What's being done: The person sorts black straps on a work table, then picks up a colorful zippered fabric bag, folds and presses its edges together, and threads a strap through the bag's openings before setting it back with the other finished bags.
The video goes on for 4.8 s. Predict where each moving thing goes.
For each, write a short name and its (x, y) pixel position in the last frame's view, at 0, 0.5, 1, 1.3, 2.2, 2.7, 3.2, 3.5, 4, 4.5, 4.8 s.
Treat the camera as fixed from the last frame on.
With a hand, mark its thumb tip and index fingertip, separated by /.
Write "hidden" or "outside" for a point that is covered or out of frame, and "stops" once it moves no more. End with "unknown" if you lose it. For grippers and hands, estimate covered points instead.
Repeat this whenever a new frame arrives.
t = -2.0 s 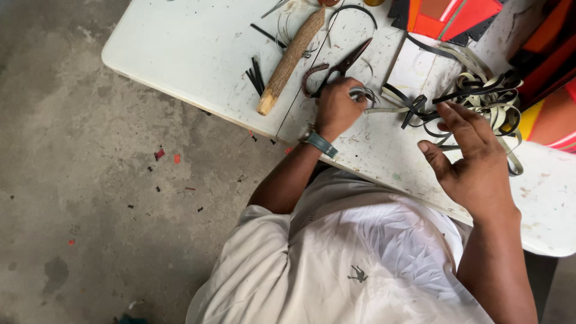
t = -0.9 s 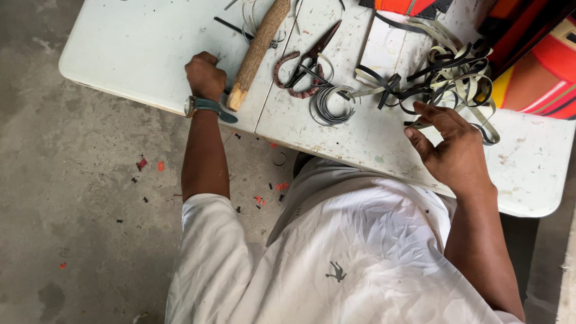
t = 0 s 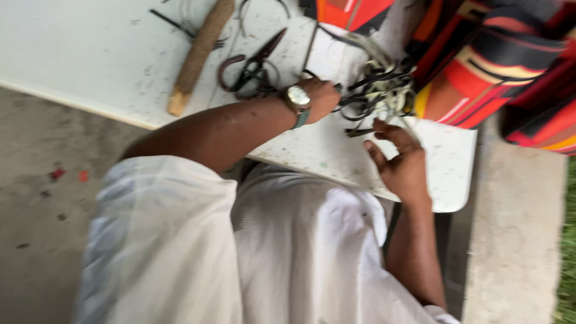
wooden stick with bark: (200, 52) (200, 52) (205, 40) (157, 35) (184, 63) (174, 69) stops
left hand: (323, 102)/(322, 104) (252, 81)/(254, 75) (196, 84)/(183, 49) (172, 93)/(149, 68) (201, 102)/(181, 74) (202, 97)/(174, 74) (202, 101)/(184, 83) (204, 69)/(191, 56) outside outside outside
right hand: (368, 141)/(377, 127) (362, 145)/(370, 126) (367, 148)/(375, 135) (364, 146)/(373, 130) (373, 146)/(377, 166) (361, 141)/(359, 137) (366, 145)/(369, 148) (387, 139)/(380, 127) (307, 122)/(306, 95) (311, 123)/(310, 91) (335, 121)/(338, 92)

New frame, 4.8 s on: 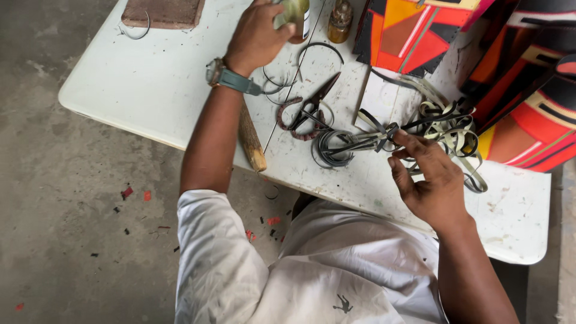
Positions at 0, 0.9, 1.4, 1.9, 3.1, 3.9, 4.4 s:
long black strap pieces: (281, 32) (322, 57) stops
left hand: (294, 29)/(283, 18) (420, 128)/(450, 96) (500, 153)/(507, 130) (518, 179)/(526, 147) (563, 228)/(573, 191) (457, 164)/(458, 146) (475, 177)/(493, 143)
right hand: (392, 162)/(397, 136) (447, 165)/(445, 108) (530, 176)/(503, 114) (534, 207)/(502, 138) outside/(548, 154) (534, 201)/(469, 149) (481, 204)/(514, 140)

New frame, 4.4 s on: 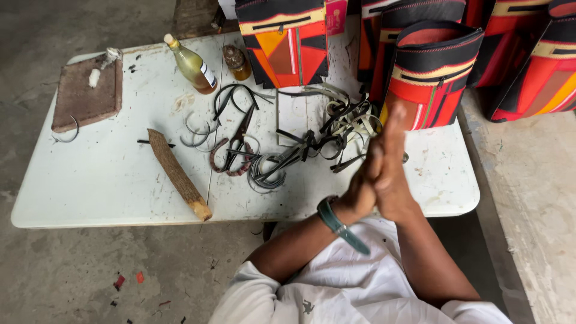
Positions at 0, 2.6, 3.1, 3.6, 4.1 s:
colorful zippered bag with green patch: hidden (417, 135) (368, 131) (364, 142) (357, 149)
left hand: (380, 155)/(389, 119) (327, 62)/(327, 52) (298, 101)/(297, 99) (311, 128)/(308, 113) (307, 140)/(301, 125)
right hand: (385, 178)/(393, 113) (472, 166)/(504, 116) (430, 156)/(436, 133) (430, 154)/(448, 122) (427, 144)/(456, 112)

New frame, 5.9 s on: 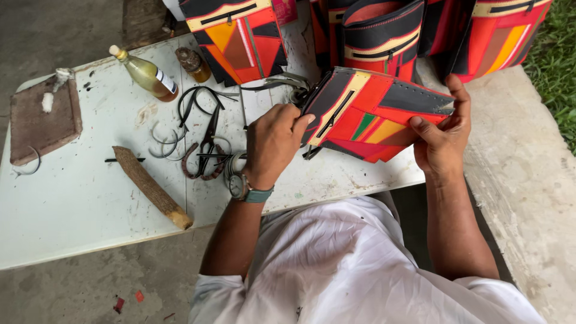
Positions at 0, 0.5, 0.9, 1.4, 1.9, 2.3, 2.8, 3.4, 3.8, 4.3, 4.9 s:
colorful zippered bag with green patch: (373, 115) (417, 82) (443, 158) (454, 147) (436, 145) (441, 158) (453, 141) (453, 133) (445, 140) stops
left hand: (311, 117)/(297, 119) (344, 34)/(335, 27) (438, 86)/(442, 77) (403, 143)/(409, 120) (382, 116)/(392, 94) (453, 115)/(455, 94) (474, 115)/(472, 110) (460, 107)/(442, 112) (449, 103)/(423, 94) (436, 137)/(441, 122) (440, 133)/(434, 115)
right hand: (413, 118)/(449, 80) (484, 115)/(513, 67) (473, 156)/(475, 88) (506, 107)/(523, 89) (477, 107)/(486, 95) (481, 123)/(481, 101) (490, 111)/(479, 92) (482, 111)/(473, 111) (471, 110)/(472, 107) (466, 121)/(466, 107) (464, 131)/(470, 98)

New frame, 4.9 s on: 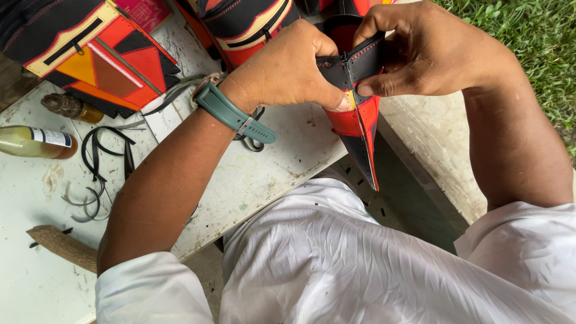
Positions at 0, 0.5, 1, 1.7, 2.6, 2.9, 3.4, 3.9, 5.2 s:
colorful zippered bag with green patch: (354, 103) (356, 106) (334, 45) (354, 85) (341, 95) (334, 95) (330, 97) (329, 94) (331, 109)
left hand: (343, 104)/(333, 85) (340, 97)/(320, 78) (270, 79)/(283, 68) (356, 165)/(357, 151) (355, 141)/(337, 81) (334, 116)/(320, 82) (323, 97)/(313, 73) (324, 91)/(316, 83) (334, 100)/(320, 64)
right hand: (368, 91)/(361, 55) (370, 91)/(366, 54) (466, 43)/(506, 5) (362, 120)/(378, 64) (351, 108)/(341, 93) (343, 108)/(337, 85) (335, 113)/(335, 86) (334, 112)/(335, 87) (337, 116)/(336, 93)

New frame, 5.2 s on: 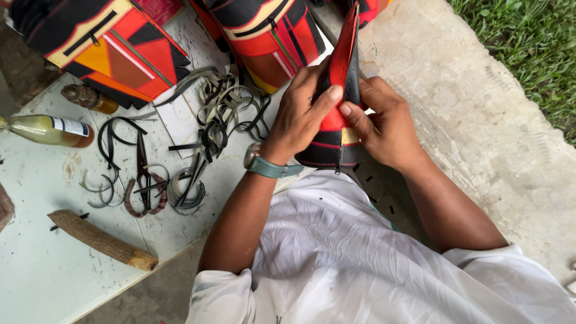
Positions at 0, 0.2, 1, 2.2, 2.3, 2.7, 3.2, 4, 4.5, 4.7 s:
colorful zippered bag with green patch: (337, 99) (325, 105) (346, 102) (338, 124) (336, 125) (329, 127) (333, 110) (324, 107) (345, 106) (342, 100)
left hand: (339, 90)/(327, 54) (341, 98)/(311, 17) (350, 69)/(347, 19) (324, 53)/(321, 54) (313, 59)/(308, 67) (318, 47)/(308, 61) (287, 100)/(277, 97) (308, 75)/(304, 68) (320, 87)/(318, 82) (311, 94)/(308, 88)
right hand: (342, 106)/(341, 83) (340, 118)/(341, 83) (365, 74)/(358, 47) (344, 78)/(341, 61) (339, 82)/(337, 65) (330, 90)/(333, 64) (350, 117)/(415, 25) (395, 72)/(384, 21) (356, 65)/(332, 7) (351, 47)/(339, 0)

